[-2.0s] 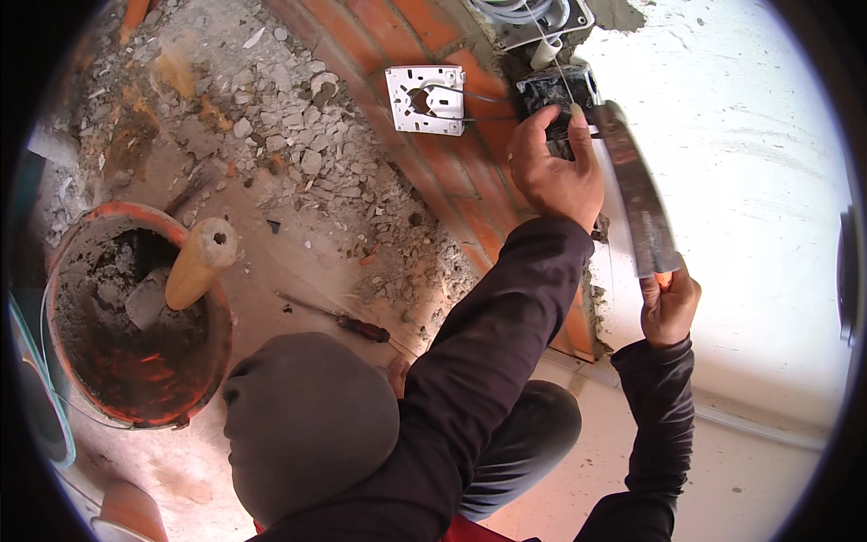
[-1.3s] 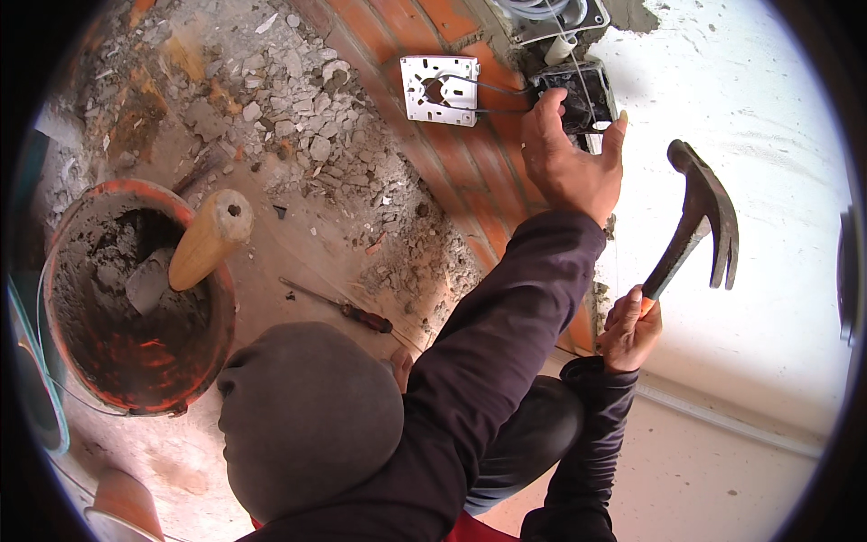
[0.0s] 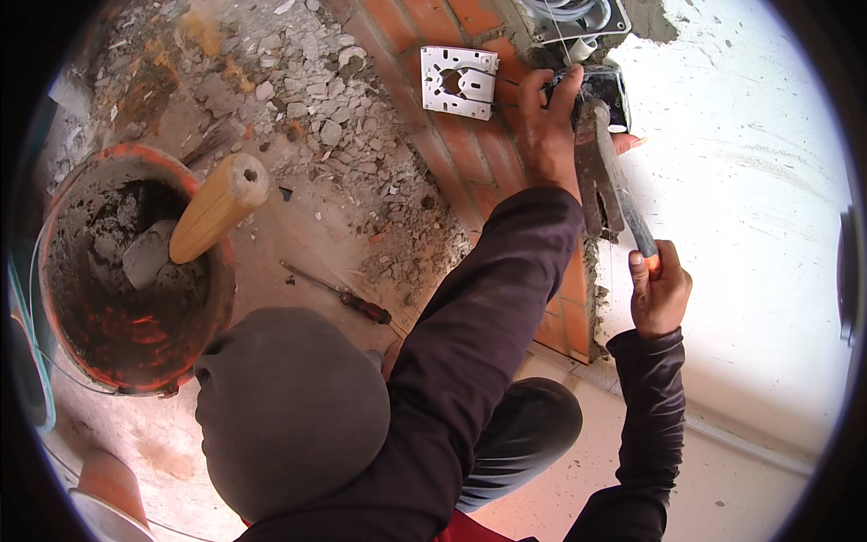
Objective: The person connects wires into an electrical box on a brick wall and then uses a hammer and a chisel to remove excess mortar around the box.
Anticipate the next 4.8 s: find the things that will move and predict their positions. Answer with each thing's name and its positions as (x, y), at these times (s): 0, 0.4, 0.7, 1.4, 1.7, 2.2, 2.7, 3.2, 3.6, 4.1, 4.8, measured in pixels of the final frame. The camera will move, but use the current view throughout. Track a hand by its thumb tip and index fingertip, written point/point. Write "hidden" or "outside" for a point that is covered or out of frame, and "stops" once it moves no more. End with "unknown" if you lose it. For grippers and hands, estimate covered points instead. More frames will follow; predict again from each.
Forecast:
right hand: (629, 251)/(647, 255) (638, 245)/(657, 252) (632, 247)/(653, 251) (628, 249)/(652, 249) (630, 247)/(654, 249) (634, 249)/(657, 249) (632, 253)/(658, 251) (637, 245)/(662, 248) (640, 248)/(665, 249) (639, 249)/(663, 251) (644, 251)/(667, 256)

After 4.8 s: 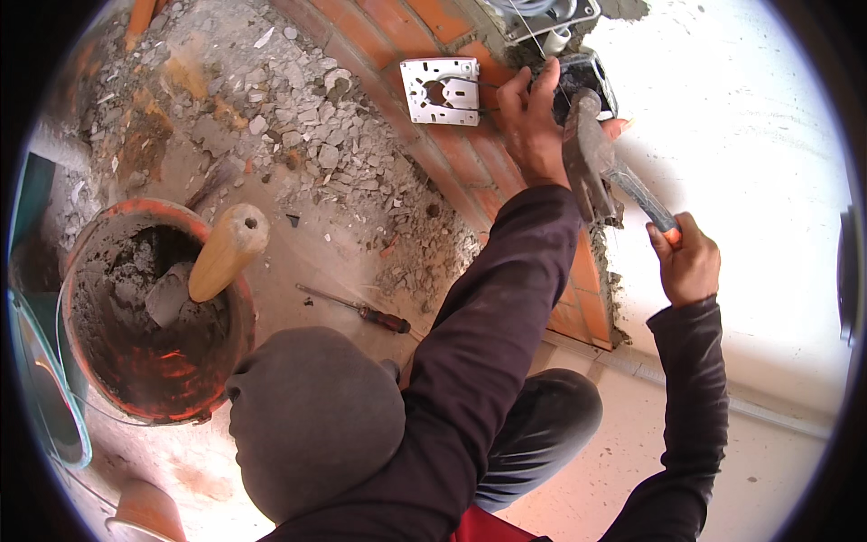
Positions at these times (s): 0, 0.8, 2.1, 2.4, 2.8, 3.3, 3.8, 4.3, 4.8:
claw hammer with orange and grey handle: (623, 180) (625, 219) (629, 218) (629, 215) (625, 221) (668, 241) (686, 227) (667, 236) (649, 237)
left hand: (617, 129)/(558, 69) (617, 131)/(554, 68) (615, 127)/(554, 68) (619, 129)/(550, 64) (620, 127)/(553, 63) (611, 130)/(555, 66) (597, 130)/(542, 76) (591, 124)/(542, 69) (599, 130)/(551, 75)
right hand: (648, 234)/(672, 236) (649, 236)/(673, 236) (654, 235)/(676, 238) (651, 241)/(674, 240) (637, 261)/(665, 266) (639, 291)/(624, 303) (631, 276)/(608, 296) (635, 280)/(613, 316) (628, 275)/(612, 279)

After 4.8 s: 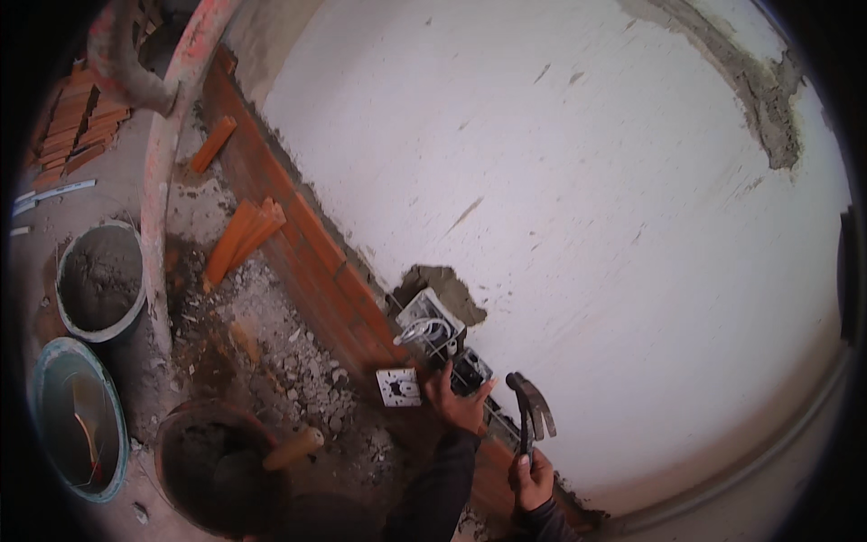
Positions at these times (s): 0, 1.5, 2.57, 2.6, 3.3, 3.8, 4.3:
claw hammer with orange and grey handle: (527, 431) (464, 436) (506, 408) (505, 408) (506, 412) stops
right hand: (518, 457)/(514, 464) (470, 446)/(484, 437) (513, 423)/(538, 415) (512, 424)/(537, 416) (514, 426)/(538, 414) stops

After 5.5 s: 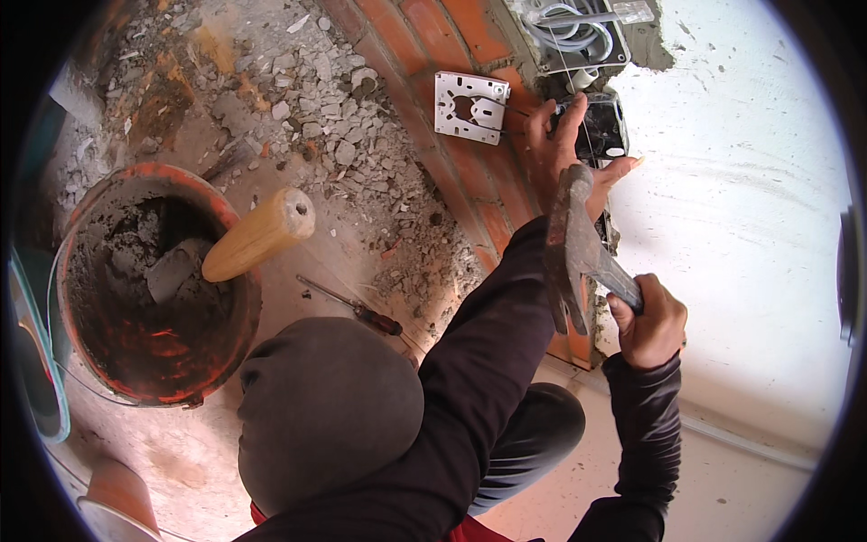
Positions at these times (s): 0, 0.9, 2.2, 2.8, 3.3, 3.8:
claw hammer with orange and grey handle: (601, 268) (578, 314) (552, 298) (542, 300) (529, 299) (533, 300)
left hand: (627, 170)/(581, 100) (615, 162)/(583, 124) (613, 169)/(588, 140) (563, 153)/(546, 129) (558, 153)/(544, 135) (586, 142)/(580, 121)
right hand: (604, 296)/(637, 293) (573, 346)/(586, 326) (557, 339)/(576, 320) (549, 342)/(570, 318) stops

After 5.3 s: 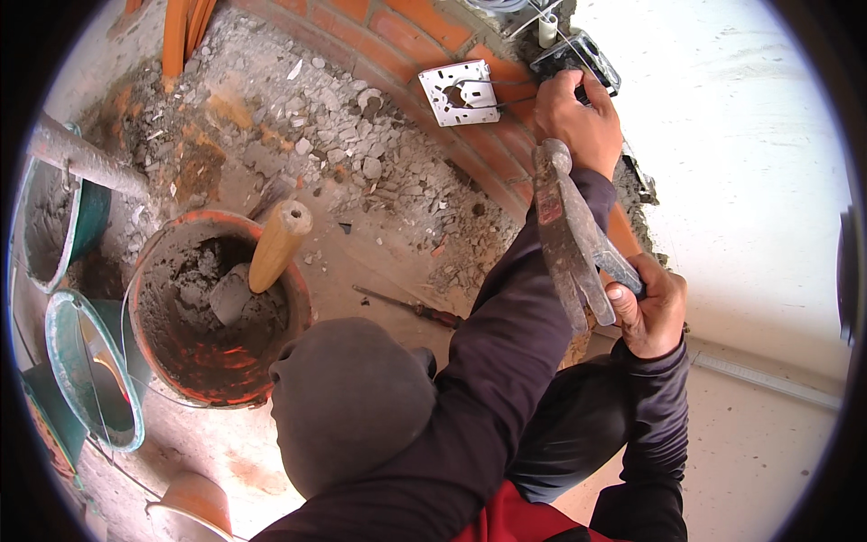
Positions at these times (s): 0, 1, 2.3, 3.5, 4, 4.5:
claw hammer with orange and grey handle: (599, 252) (638, 169) (653, 168) (659, 184) (700, 210) (620, 289)
left hand: (587, 78)/(579, 77) (587, 75)/(582, 86) (592, 74)/(594, 81) (590, 90)/(570, 74) (616, 103)/(578, 76) (609, 97)/(567, 73)
right hand: (602, 290)/(620, 278) (633, 200)/(650, 209) (641, 187)/(651, 204) (655, 211)/(646, 235) (691, 242)/(673, 268) (607, 318)/(600, 319)

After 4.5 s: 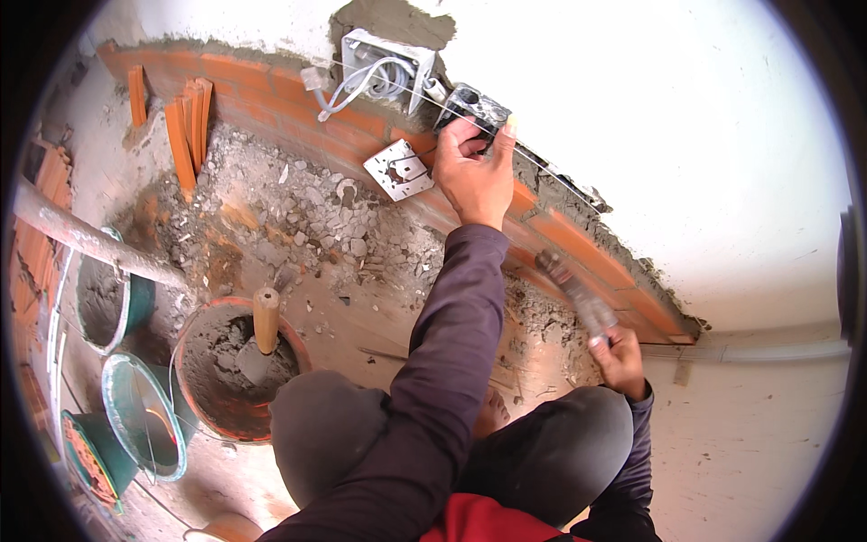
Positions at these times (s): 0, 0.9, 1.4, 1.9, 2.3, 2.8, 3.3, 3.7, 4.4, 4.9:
claw hammer with orange and grey handle: (588, 306) (504, 347) (553, 360) stops
left hand: (511, 128)/(472, 122) (462, 127)/(445, 120) (451, 149)/(430, 124) (497, 131)/(444, 86) (493, 125)/(444, 100) (495, 124)/(443, 97) (491, 117)/(442, 100) (497, 124)/(444, 79) (498, 118)/(447, 97) (497, 115)/(446, 98)
right hand: (586, 338)/(586, 341) (500, 361)/(513, 355) (504, 254)/(492, 252) (464, 120)/(448, 111) (467, 113)/(450, 102) (469, 114)/(450, 103) (471, 115)/(447, 99) (472, 115)/(449, 99) (470, 114)/(453, 106) (473, 113)/(456, 106)

